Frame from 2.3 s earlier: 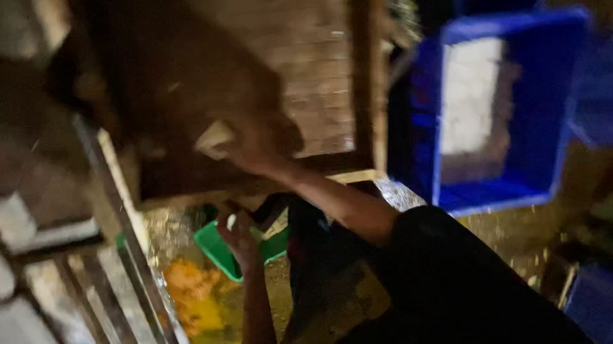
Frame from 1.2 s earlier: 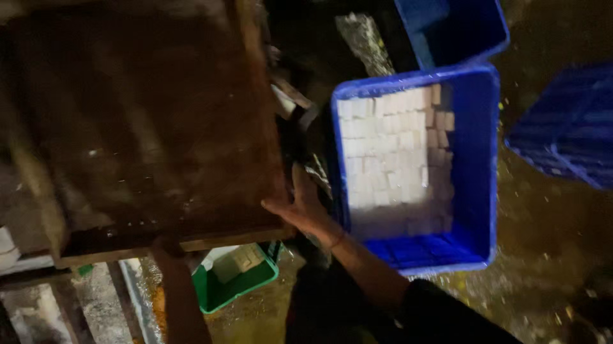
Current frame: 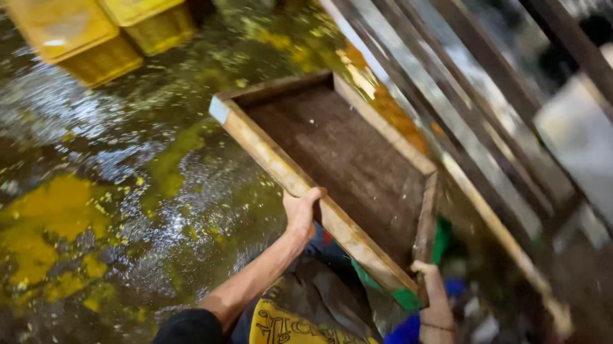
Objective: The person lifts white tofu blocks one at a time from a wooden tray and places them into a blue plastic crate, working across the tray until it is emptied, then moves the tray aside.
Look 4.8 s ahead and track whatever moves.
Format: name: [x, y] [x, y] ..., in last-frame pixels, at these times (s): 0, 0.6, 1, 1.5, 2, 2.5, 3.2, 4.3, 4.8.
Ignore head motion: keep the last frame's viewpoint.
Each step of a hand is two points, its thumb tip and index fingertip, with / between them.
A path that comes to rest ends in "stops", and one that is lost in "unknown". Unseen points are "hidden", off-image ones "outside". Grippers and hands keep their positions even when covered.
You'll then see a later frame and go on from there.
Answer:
brown wooden tray: [330, 177] outside outside outside outside hidden hidden hidden hidden
left hand: [321, 191]/[305, 180] [273, 7]/[248, 22] outside [173, 73]/[154, 101] [321, 90]/[322, 116] [310, 145]/[317, 162] [350, 198]/[364, 189] [456, 341]/[442, 330] [475, 295]/[468, 269]
right hand: [416, 263]/[410, 262] [297, 52]/[304, 18] outside outside [218, 23]/[209, 30] [203, 37]/[201, 33] outside outside outside

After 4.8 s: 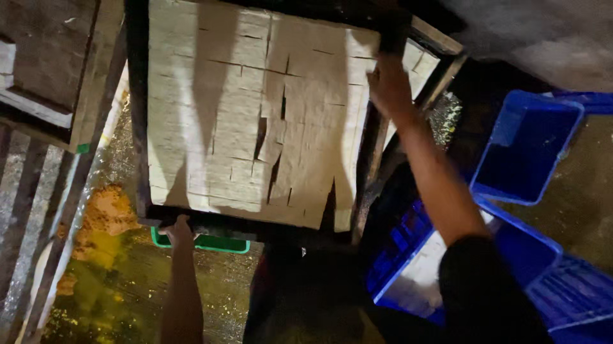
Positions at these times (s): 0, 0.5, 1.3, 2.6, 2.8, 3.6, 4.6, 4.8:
dark wooden tray of cut tofu: [259, 115] [256, 118] [238, 152] stops
handful of white tofu blocks: [369, 46] [364, 45] [484, 224] hidden hidden hidden hidden hidden
stack of white tofu blocks: hidden hidden hidden hidden [338, 99] [348, 103] [337, 148] [335, 149]
left hand: [185, 204]/[166, 215] [209, 204]/[167, 228] [403, 217]/[415, 208] [385, 246]/[400, 235] [291, 197]/[286, 183] [265, 198]/[246, 186] [301, 180]/[285, 168] [318, 166]/[312, 154]
right hand: [364, 78]/[371, 62] [343, 60]/[346, 40] [472, 235]/[491, 214] [473, 218]/[483, 216] [458, 192]/[494, 205] [334, 112]/[336, 92] [333, 165]/[329, 128] [342, 164]/[338, 150]

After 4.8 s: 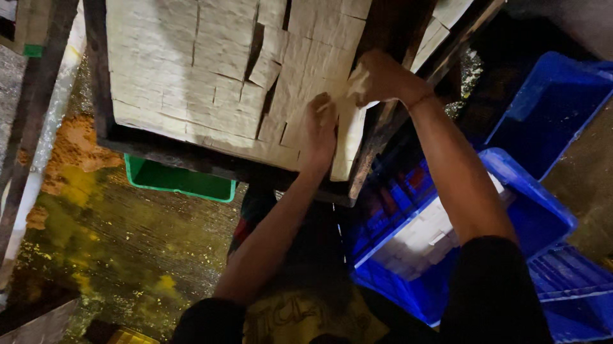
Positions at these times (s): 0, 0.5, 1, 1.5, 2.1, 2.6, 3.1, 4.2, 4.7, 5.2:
stack of white tofu blocks: [354, 84] [310, 117] [293, 124] [298, 128] [279, 150] [304, 199] [368, 246] hidden hidden hidden
handful of white tofu blocks: hidden [350, 113] [356, 109] [347, 132] [337, 167] [395, 262] [348, 235] [369, 253] hidden hidden
stack of white tofu blocks: hidden hidden hidden hidden hidden [344, 176] [344, 176] [344, 176] [326, 160] [309, 144]
left hand: [334, 99]/[327, 84] [285, 106]/[306, 93] [269, 117]/[287, 100] [265, 125]/[285, 96] [255, 149]/[268, 119] [282, 193]/[306, 174] [359, 241]/[374, 224] [346, 196]/[350, 184] [350, 188]/[359, 167] [319, 153]/[309, 136]
right hand: [360, 104]/[357, 86] [346, 95]/[349, 67] [344, 119]/[349, 98] [343, 153]/[341, 122] [342, 176]/[336, 147] [384, 258]/[390, 233] [339, 246]/[353, 230] [394, 233]/[411, 222] outside outside

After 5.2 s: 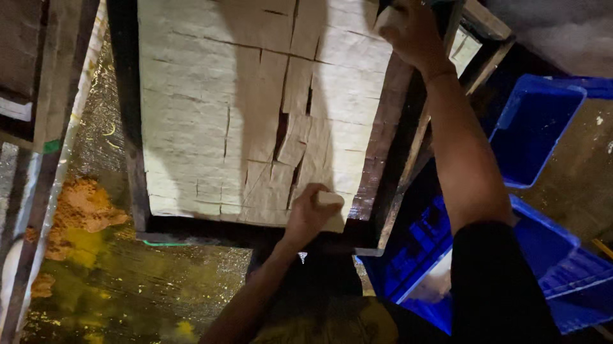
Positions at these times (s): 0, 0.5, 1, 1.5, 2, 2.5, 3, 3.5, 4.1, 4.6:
stack of white tofu blocks: [329, 201] [309, 179] [312, 153] [327, 164] [308, 172] [302, 176] [298, 186] [322, 226] [389, 292] [417, 299]
handful of white tofu blocks: hidden hidden hidden [365, 111] [364, 109] [357, 138] [346, 164] [434, 279] [409, 278] hidden
left hand: [339, 207]/[327, 191] [318, 182]/[305, 169] [329, 156]/[309, 140] [324, 156]/[320, 134] [285, 162]/[300, 144] [280, 169]/[293, 151] [278, 180]/[291, 161] [309, 216]/[325, 200] [383, 279]/[396, 267] [419, 296]/[433, 271]
right hand: [371, 26]/outside [361, 74]/[370, 34] [353, 123]/[355, 72] [331, 175]/[336, 125] [345, 115]/[352, 95] [341, 156]/[345, 121] [338, 180]/[337, 145] [425, 292]/[427, 257] [401, 268]/[399, 265] [402, 267]/[412, 253]

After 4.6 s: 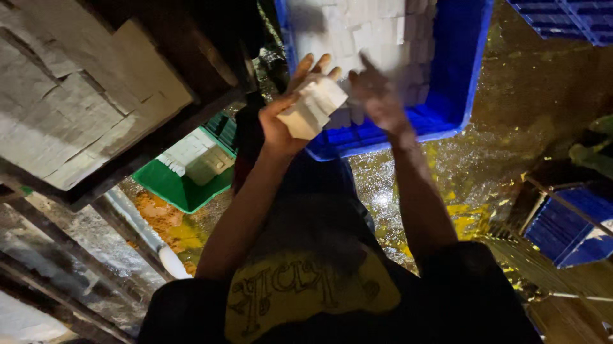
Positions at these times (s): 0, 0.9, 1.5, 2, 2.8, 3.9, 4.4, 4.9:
stack of white tofu blocks: [312, 105] [334, 93] [337, 91] hidden hidden hidden hidden hidden
handful of white tofu blocks: hidden hidden hidden [149, 37] [190, 53] [429, 85] [394, 85] [342, 92]
left hand: [293, 100]/[314, 56] [368, 121]/[374, 113] [321, 139]/[336, 119] [241, 226]/[229, 218] [236, 221]/[234, 217] [226, 203]/[222, 196] [230, 171]/[221, 159] [222, 193]/[209, 183]
right hand: [337, 85]/[340, 59] [382, 108]/[399, 88] [380, 57]/[383, 33] [147, 39]/[122, 20] [197, 80]/[180, 47] [416, 99]/[427, 83] [366, 96]/[374, 83] [326, 92]/[337, 74]

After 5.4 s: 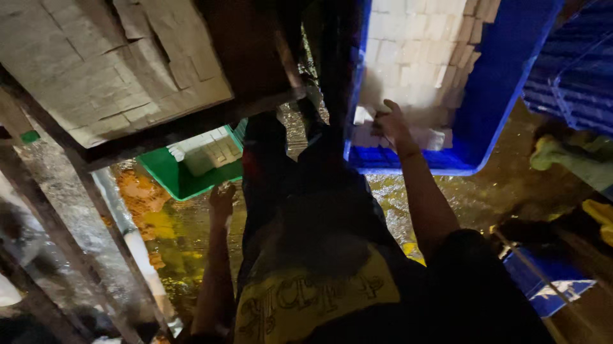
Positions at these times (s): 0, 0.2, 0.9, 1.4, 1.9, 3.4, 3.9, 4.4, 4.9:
stack of white tofu blocks: hidden hidden outside outside outside [163, 61] [156, 66] [159, 72] [153, 84]
handful of white tofu blocks: hidden hidden hidden hidden hidden outside outside [222, 32] [213, 22]
left hand: [236, 182]/[226, 170] [232, 178]/[226, 170] [204, 193]/[210, 192] [206, 190]/[208, 188] [190, 175]/[193, 176] [138, 64]/[144, 40] [131, 66]/[138, 43] [134, 74]/[142, 50] [124, 88]/[139, 66]
right hand: [374, 118]/[382, 98] [387, 85]/[402, 69] outside outside outside outside [197, 11]/outside [217, 47]/[201, 1] [214, 42]/[204, 2]

